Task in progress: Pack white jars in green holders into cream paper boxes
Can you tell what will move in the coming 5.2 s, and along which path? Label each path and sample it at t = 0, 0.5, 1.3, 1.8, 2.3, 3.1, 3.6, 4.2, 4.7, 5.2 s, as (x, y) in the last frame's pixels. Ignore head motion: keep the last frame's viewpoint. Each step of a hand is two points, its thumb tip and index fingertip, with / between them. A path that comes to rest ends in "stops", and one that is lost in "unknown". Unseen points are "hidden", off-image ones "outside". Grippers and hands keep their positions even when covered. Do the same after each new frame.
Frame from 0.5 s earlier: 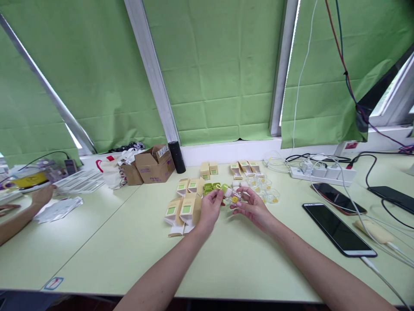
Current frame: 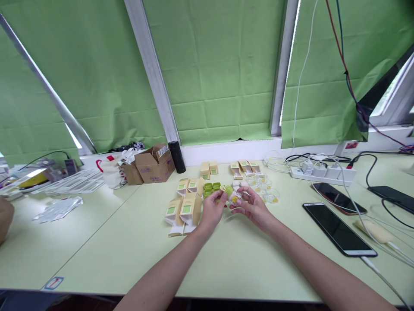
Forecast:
green holder with white jar: (228, 192) (230, 195) (232, 196) (232, 196) (232, 195) (238, 191) (240, 192) (234, 196) (231, 197) (234, 204)
clear plastic cover: (235, 199) (234, 201) (233, 203) (233, 204) (233, 202) (239, 195) (236, 194) (237, 194) (235, 198) (235, 209)
left hand: (229, 192)/(230, 195) (231, 195)/(231, 195) (231, 197)/(229, 191) (231, 196)/(228, 190) (235, 201)/(229, 191) (233, 200)/(231, 191) (232, 199)/(229, 190) (238, 203)/(230, 187) (234, 204)/(232, 190) (236, 212)/(236, 200)
right hand: (237, 201)/(239, 193) (235, 203)/(235, 192) (233, 205)/(234, 191) (233, 204)/(235, 191) (235, 200)/(236, 191) (245, 192)/(241, 188) (245, 192)/(242, 185) (238, 203)/(243, 183) (243, 194)/(245, 184) (247, 191)/(249, 184)

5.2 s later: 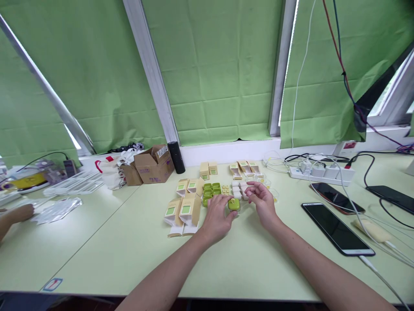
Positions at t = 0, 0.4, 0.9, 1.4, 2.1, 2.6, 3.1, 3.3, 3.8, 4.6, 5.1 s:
cream paper box with green label: (235, 169) (235, 169) (235, 169) (235, 169) (235, 169) (234, 167) (229, 163) (226, 165) (239, 174) (242, 185) (230, 195)
left hand: (235, 212)/(235, 200) (236, 215)/(236, 203) (237, 216)/(235, 204) (234, 204)/(231, 193) (231, 184)/(236, 180) (239, 181)/(239, 184) (228, 168)/(233, 164) (224, 174)/(230, 164) (221, 214)/(235, 204) (231, 196)/(231, 178) (223, 202)/(226, 192)
right hand: (246, 191)/(248, 184) (246, 192)/(247, 185) (245, 191)/(247, 185) (246, 191)/(246, 186) (245, 190)/(244, 191) (245, 189)/(244, 192) (244, 190)/(244, 192) (244, 190)/(243, 191) (246, 184)/(242, 181) stops

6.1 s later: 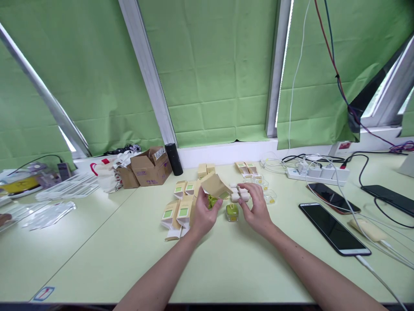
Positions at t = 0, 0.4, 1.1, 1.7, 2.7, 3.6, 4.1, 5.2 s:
cream paper box with green label: (215, 187) (219, 186) (226, 191) (229, 191) (228, 192) (231, 191) (232, 191) (227, 191)
left hand: (223, 198)/(212, 182) (217, 193)/(205, 181) (221, 193)/(214, 187) (227, 203)/(226, 191) (227, 200)/(225, 193) (228, 202)/(228, 190) (237, 216)/(228, 186) (228, 202)/(222, 190)
right hand: (241, 198)/(238, 187) (241, 199)/(238, 187) (238, 204)/(231, 190) (238, 200)/(233, 190) (237, 202)/(232, 191) (237, 198)/(235, 190) (239, 196)/(236, 188) (236, 201)/(231, 192)

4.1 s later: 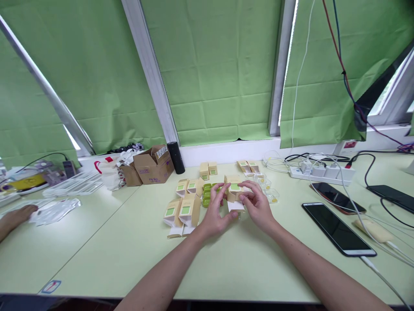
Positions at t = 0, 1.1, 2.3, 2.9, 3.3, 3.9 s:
left hand: (239, 215)/(230, 185) (230, 201)/(224, 188) (232, 202)/(226, 188) (232, 200)/(228, 191) stops

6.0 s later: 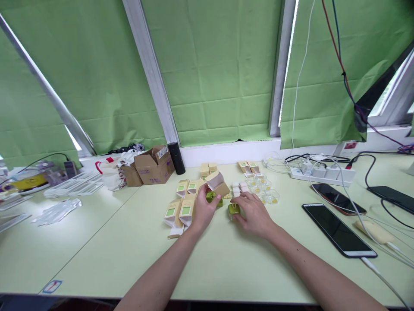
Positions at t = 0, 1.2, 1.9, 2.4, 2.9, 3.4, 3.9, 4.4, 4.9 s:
green holder with white jar: (234, 208) (245, 203) (245, 203) (245, 203) (246, 190) (238, 191) (237, 193) (237, 196) (233, 203)
clear plastic cover: (234, 215) (245, 209) (245, 210) (245, 210) (244, 195) (233, 192) (232, 194) (234, 200) (232, 208)
cream paper box with green label: (218, 185) (232, 210) (232, 211) (232, 212) stops
left hand: (221, 193)/(214, 184) (228, 206)/(228, 210) (221, 203)/(226, 189) (219, 208)/(224, 188) stops
right hand: (236, 215)/(231, 205) (247, 208)/(245, 203) (247, 209)/(245, 202) (248, 210)/(245, 203) (248, 196)/(246, 187) (241, 198)/(240, 186) (239, 199)/(235, 188) (240, 200)/(234, 193) (238, 210)/(234, 201)

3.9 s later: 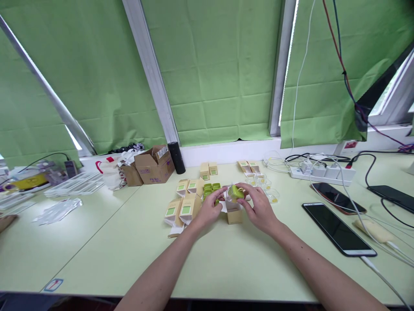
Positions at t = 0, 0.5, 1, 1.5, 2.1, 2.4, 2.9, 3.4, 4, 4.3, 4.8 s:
green holder with white jar: (237, 193) (237, 196) (233, 203) (233, 206) stops
clear plastic cover: (232, 194) (234, 200) (232, 208) hidden hidden hidden hidden hidden hidden hidden hidden
left hand: (222, 207)/(228, 187) (222, 208)/(228, 188) (221, 208)/(227, 188) (221, 208)/(228, 188) (222, 208)/(228, 188) (222, 208)/(228, 188) (222, 209)/(228, 188) (221, 207)/(229, 188) (224, 202)/(229, 188) (230, 200)/(228, 190) (234, 203)/(228, 190)
right hand: (239, 198)/(236, 187) (240, 200)/(234, 192) (238, 209)/(234, 201) (236, 210)/(234, 205) (237, 203)/(234, 206) (236, 204)/(233, 206) (235, 205)/(231, 208) (243, 198)/(236, 198) (244, 195)/(243, 191) (243, 197)/(242, 191) (245, 199)/(242, 191)

